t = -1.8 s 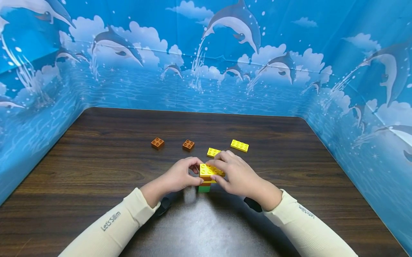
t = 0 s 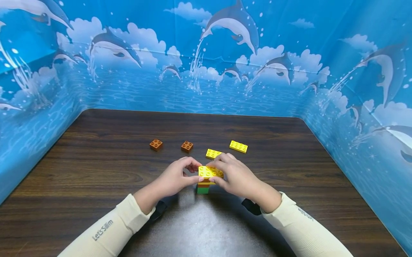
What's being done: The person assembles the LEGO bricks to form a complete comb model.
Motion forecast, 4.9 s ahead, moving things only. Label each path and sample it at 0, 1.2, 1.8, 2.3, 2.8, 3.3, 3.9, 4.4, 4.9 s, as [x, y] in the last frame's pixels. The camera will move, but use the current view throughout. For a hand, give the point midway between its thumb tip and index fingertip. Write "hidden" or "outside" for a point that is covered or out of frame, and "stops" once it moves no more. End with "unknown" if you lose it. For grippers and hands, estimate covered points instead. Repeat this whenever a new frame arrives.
brown square brick: [156, 144] [156, 144] [156, 144] [156, 144] [157, 144] [156, 144] [155, 142] [161, 137] [173, 138]
left hand: [197, 173] [176, 145] [155, 131] [152, 136] [151, 141] [151, 145] [150, 142] [156, 137] [169, 138]

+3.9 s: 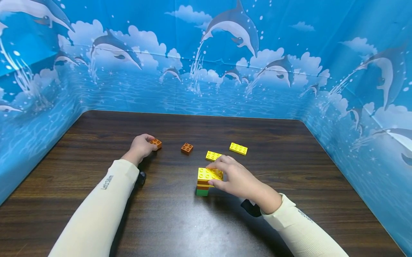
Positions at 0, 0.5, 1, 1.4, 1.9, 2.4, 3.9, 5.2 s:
brown square brick: [155, 144] [161, 139] [173, 140] [185, 146] [196, 159] [200, 168] [203, 170] [204, 170]
left hand: [150, 143] [156, 138] [169, 140] [181, 147] [191, 159] [196, 168] [199, 173] [198, 173]

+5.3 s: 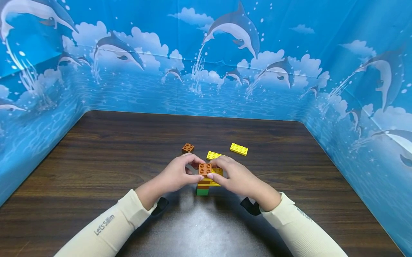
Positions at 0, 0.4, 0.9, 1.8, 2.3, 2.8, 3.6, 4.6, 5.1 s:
yellow rectangular plate: [215, 156] [215, 156] [215, 156] [215, 157] [215, 157] [216, 154] [216, 146] [214, 162] [212, 166]
right hand: [203, 172] [204, 171] [210, 153] [210, 154] [209, 156] [210, 155] [210, 148] [208, 164] [205, 168]

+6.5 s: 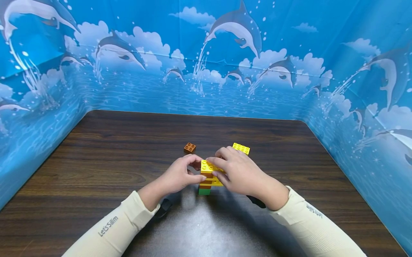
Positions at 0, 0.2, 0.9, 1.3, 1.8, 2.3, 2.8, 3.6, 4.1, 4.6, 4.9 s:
left hand: [201, 172] [201, 172] [201, 167] [201, 168] [201, 168] [201, 169] [188, 151] [185, 139] [184, 142] [185, 145] [186, 147]

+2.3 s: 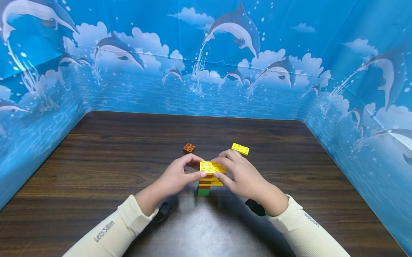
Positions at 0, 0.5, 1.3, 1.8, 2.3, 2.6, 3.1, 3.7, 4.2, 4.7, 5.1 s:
brown square brick: [189, 148] [189, 148] [189, 148] [189, 148] [189, 148] [190, 147] [190, 148] [194, 138] [197, 141] [198, 145] [203, 154]
left hand: [200, 169] [188, 151] [185, 140] [183, 142] [185, 145] [185, 147] [185, 148] [189, 140] [192, 143] [194, 147] [199, 156]

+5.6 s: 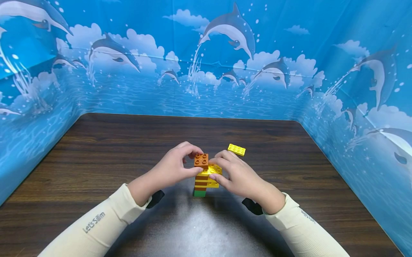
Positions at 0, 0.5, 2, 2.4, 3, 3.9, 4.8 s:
right hand: [205, 172] [205, 172] [201, 168] [201, 168] [201, 168] [219, 143] [230, 149]

